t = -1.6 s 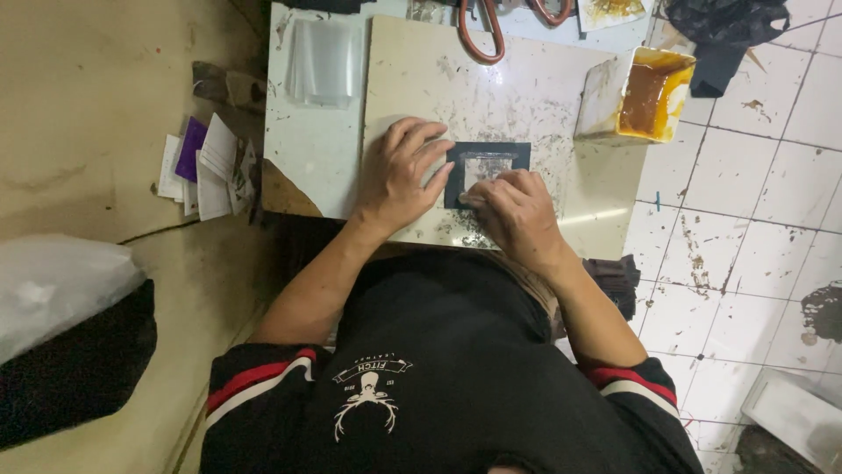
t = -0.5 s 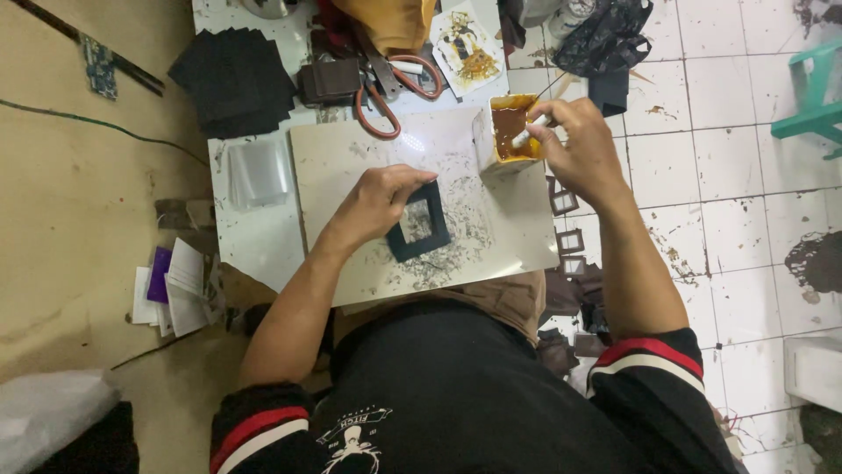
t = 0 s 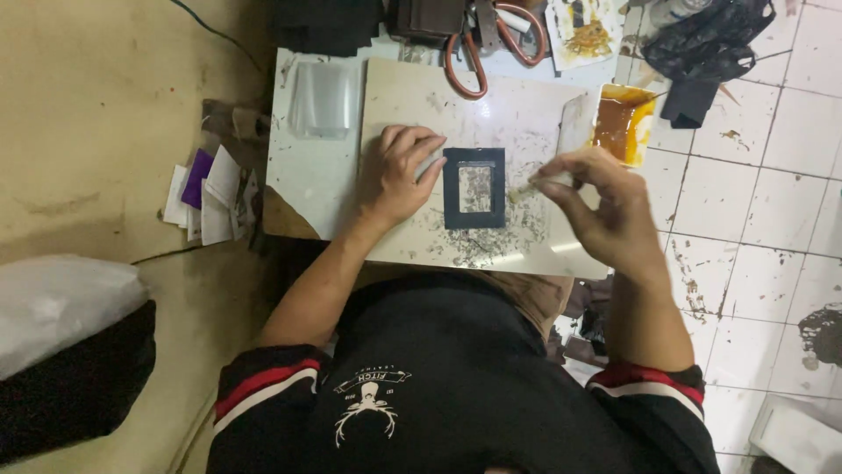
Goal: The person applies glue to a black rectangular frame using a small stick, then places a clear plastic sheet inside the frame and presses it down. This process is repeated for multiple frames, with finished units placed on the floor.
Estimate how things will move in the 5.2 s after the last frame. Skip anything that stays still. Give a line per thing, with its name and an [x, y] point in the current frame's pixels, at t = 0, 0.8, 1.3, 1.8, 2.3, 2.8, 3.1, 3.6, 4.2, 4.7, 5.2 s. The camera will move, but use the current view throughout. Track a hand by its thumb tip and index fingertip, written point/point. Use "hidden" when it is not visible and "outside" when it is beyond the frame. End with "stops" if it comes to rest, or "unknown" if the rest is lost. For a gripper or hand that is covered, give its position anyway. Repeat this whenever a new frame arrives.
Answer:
black rectangular frame: [474, 188] [473, 192] [474, 191] [494, 210] [490, 201] [479, 190] [479, 200] [477, 198] [481, 199] [481, 199] [474, 205]
small white glue stick: [542, 182] [472, 167] [469, 211] [550, 208] [557, 199] [525, 191] [498, 186] [473, 178] [465, 203] [519, 196] [551, 187]
left hand: [442, 160]/[444, 142] [441, 165]/[446, 154] [442, 166]/[444, 155] [497, 180]/[509, 178] [474, 175]/[483, 154] [439, 196]/[441, 170] [441, 200]/[448, 176] [440, 195]/[448, 174] [442, 192]/[447, 174] [440, 193]/[446, 172] [439, 200]/[451, 175]
right hand: [535, 187]/[536, 171] [472, 165]/[473, 156] [469, 211]/[469, 203] [558, 209]/[561, 198] [565, 199]/[572, 186] [531, 190]/[534, 179] [493, 184]/[494, 177] [476, 182]/[474, 173] [470, 203]/[469, 198] [523, 198]/[528, 191] [559, 199]/[569, 200]

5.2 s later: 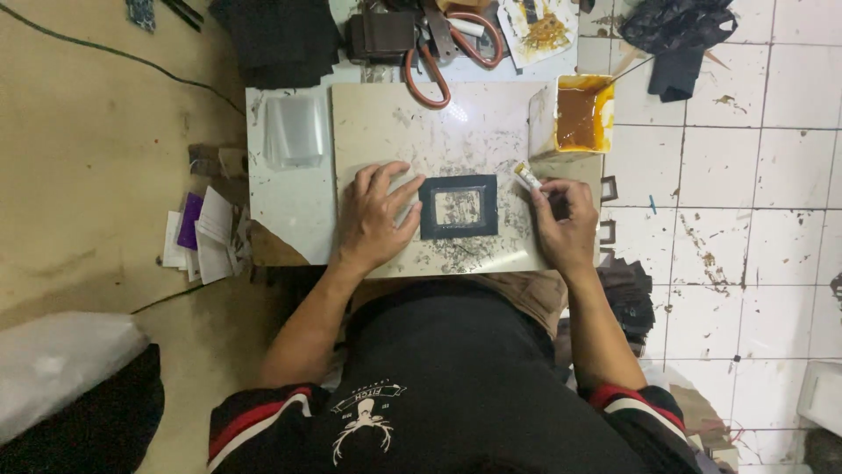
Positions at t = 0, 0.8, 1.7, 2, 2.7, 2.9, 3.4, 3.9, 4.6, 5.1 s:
clear plastic sheet: hidden hidden [346, 133] [464, 230] [460, 225] [457, 219] [453, 207] stops
left hand: [416, 207]/[424, 181] [379, 178]/[373, 194] [341, 152]/[336, 135] [446, 243]/[456, 228] [438, 224]/[438, 232] [435, 218]/[432, 227] [432, 209]/[422, 217] stops
right hand: [536, 190]/[547, 189] [497, 193]/[501, 200] [495, 199]/[498, 193] [467, 235]/[476, 233] [479, 222]/[483, 232] [477, 214]/[487, 224] [476, 202]/[485, 211] [475, 197]/[485, 208] stops

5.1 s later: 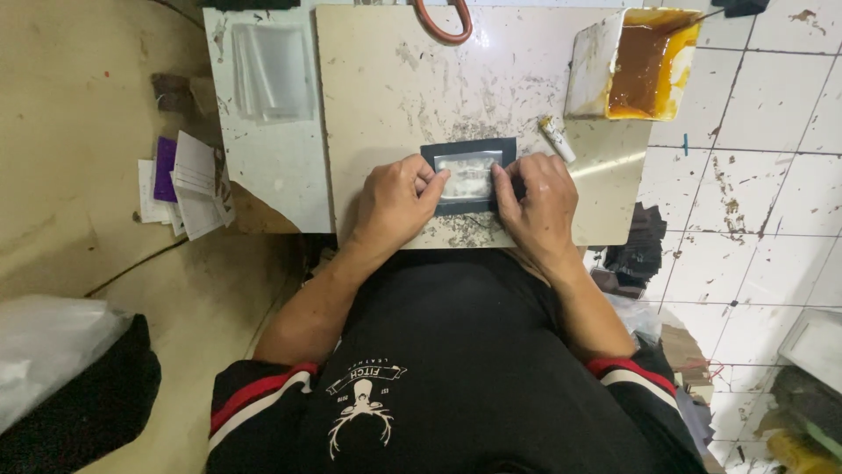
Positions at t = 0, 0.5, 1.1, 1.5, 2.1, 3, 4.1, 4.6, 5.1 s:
left hand: [444, 176]/[431, 187] [444, 178]/[431, 186] [446, 179]/[429, 187] [446, 181]/[431, 187] [442, 177]/[424, 187] [489, 191]/[487, 162] [441, 227]/[443, 213] stops
right hand: [495, 168]/[510, 181] [496, 168]/[510, 182] [497, 168]/[511, 182] [497, 170]/[512, 183] [495, 171]/[513, 181] [494, 157]/[528, 124] [484, 200]/[510, 160] [453, 195]/[460, 139] [462, 143]/[467, 94]

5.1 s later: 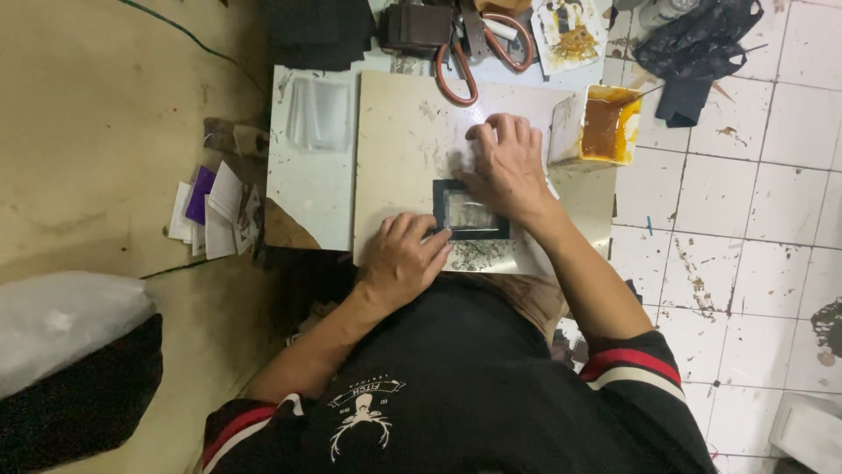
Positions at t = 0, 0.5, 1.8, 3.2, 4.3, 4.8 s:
black rectangular frame: [471, 209] [473, 211] [476, 208] [550, 225] [603, 220] [648, 196]
clear plastic sheet: [471, 211] [473, 212] [476, 208] [556, 225] [603, 220] [648, 196]
left hand: [448, 247]/[448, 234] [451, 245]/[449, 231] [459, 216]/[457, 198] [541, 240]/[559, 220] [545, 210]/[556, 203] [553, 212]/[561, 204]
right hand: [466, 180]/[473, 139] [428, 135]/[434, 89] [487, 191]/[510, 142] [556, 232]/[551, 229] [599, 223]/[598, 226] [669, 233]/[646, 239]

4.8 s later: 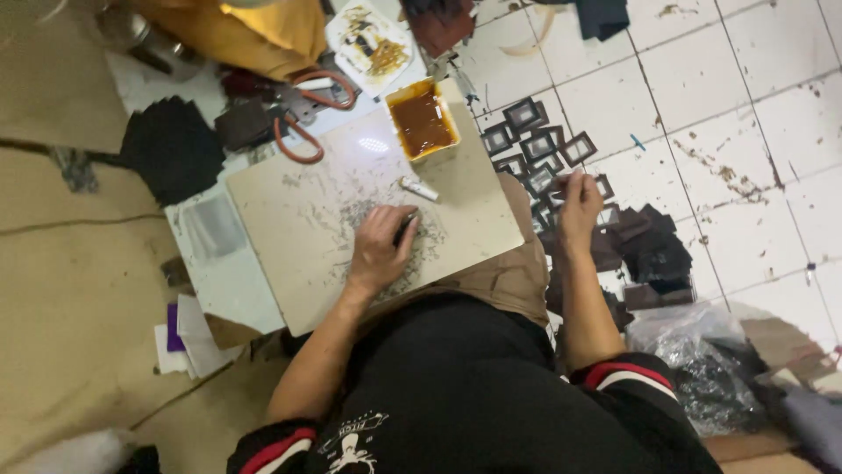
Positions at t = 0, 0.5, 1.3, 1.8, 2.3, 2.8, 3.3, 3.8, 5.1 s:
small white glue stick: [418, 188] [415, 188] [335, 264] [364, 279] [431, 192] [427, 188] [462, 135] [385, 127] [385, 127]
black rectangular frame: hidden hidden hidden hidden [367, 263] [342, 261] stops
square glue container: [422, 121] [422, 121] [422, 121] [422, 121] [422, 121] [422, 121] [422, 121] [422, 121] [407, 133]
left hand: [416, 220]/[418, 210] [392, 233]/[391, 221] [208, 176]/[183, 161] [156, 177]/[160, 166] [361, 223]/[363, 211] [356, 230]/[365, 245] [267, 249]/[257, 223] [271, 237]/[275, 233] [347, 134]/[348, 118]
right hand: [576, 171]/[561, 185] [417, 205]/[443, 189] [339, 270]/[342, 272] [367, 284]/[369, 285] [430, 208]/[410, 213] [425, 208]/[403, 217] [464, 168]/[463, 160] [417, 123]/[414, 99] [410, 126]/[403, 94]

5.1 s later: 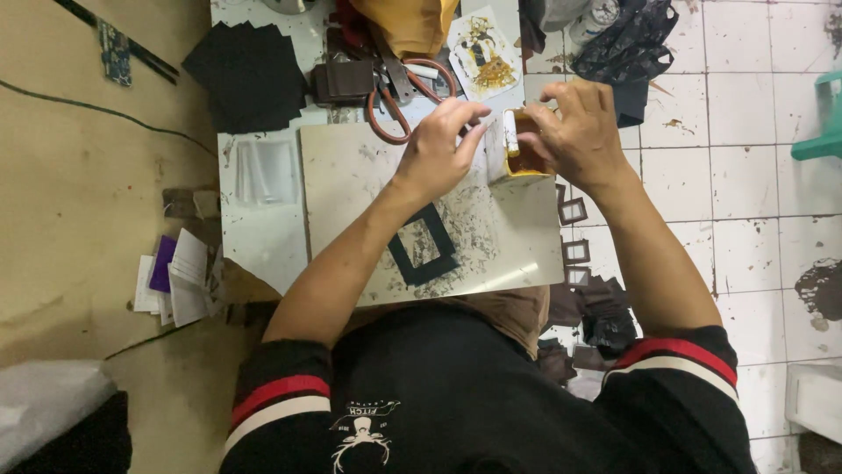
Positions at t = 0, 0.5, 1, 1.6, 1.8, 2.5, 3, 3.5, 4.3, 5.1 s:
small white glue stick: [510, 133] [510, 125] [509, 136] [499, 141] [499, 142] [461, 137] [475, 193] [546, 135] [528, 137] [639, 88]
black rectangular frame: [420, 244] [420, 244] [420, 244] [420, 244] [420, 244] [420, 244] [420, 244] [420, 242] [421, 227] [420, 225]
left hand: [485, 126]/[490, 111] [506, 108]/[510, 104] [530, 109]/[517, 119] [508, 142]/[516, 132] [506, 139]/[513, 130] [444, 125]/[452, 115] [476, 187]/[476, 170] [391, 226]/[378, 212] [392, 214]/[389, 206] [390, 215]/[387, 199]
right hand: [521, 139]/[537, 109] [513, 128]/[540, 115] [532, 118]/[546, 112] [564, 142]/[578, 136] [567, 164]/[574, 145] [501, 185]/[562, 123] [477, 213]/[494, 178] [543, 136]/[546, 126] [531, 133]/[526, 119] [648, 75]/[666, 56]

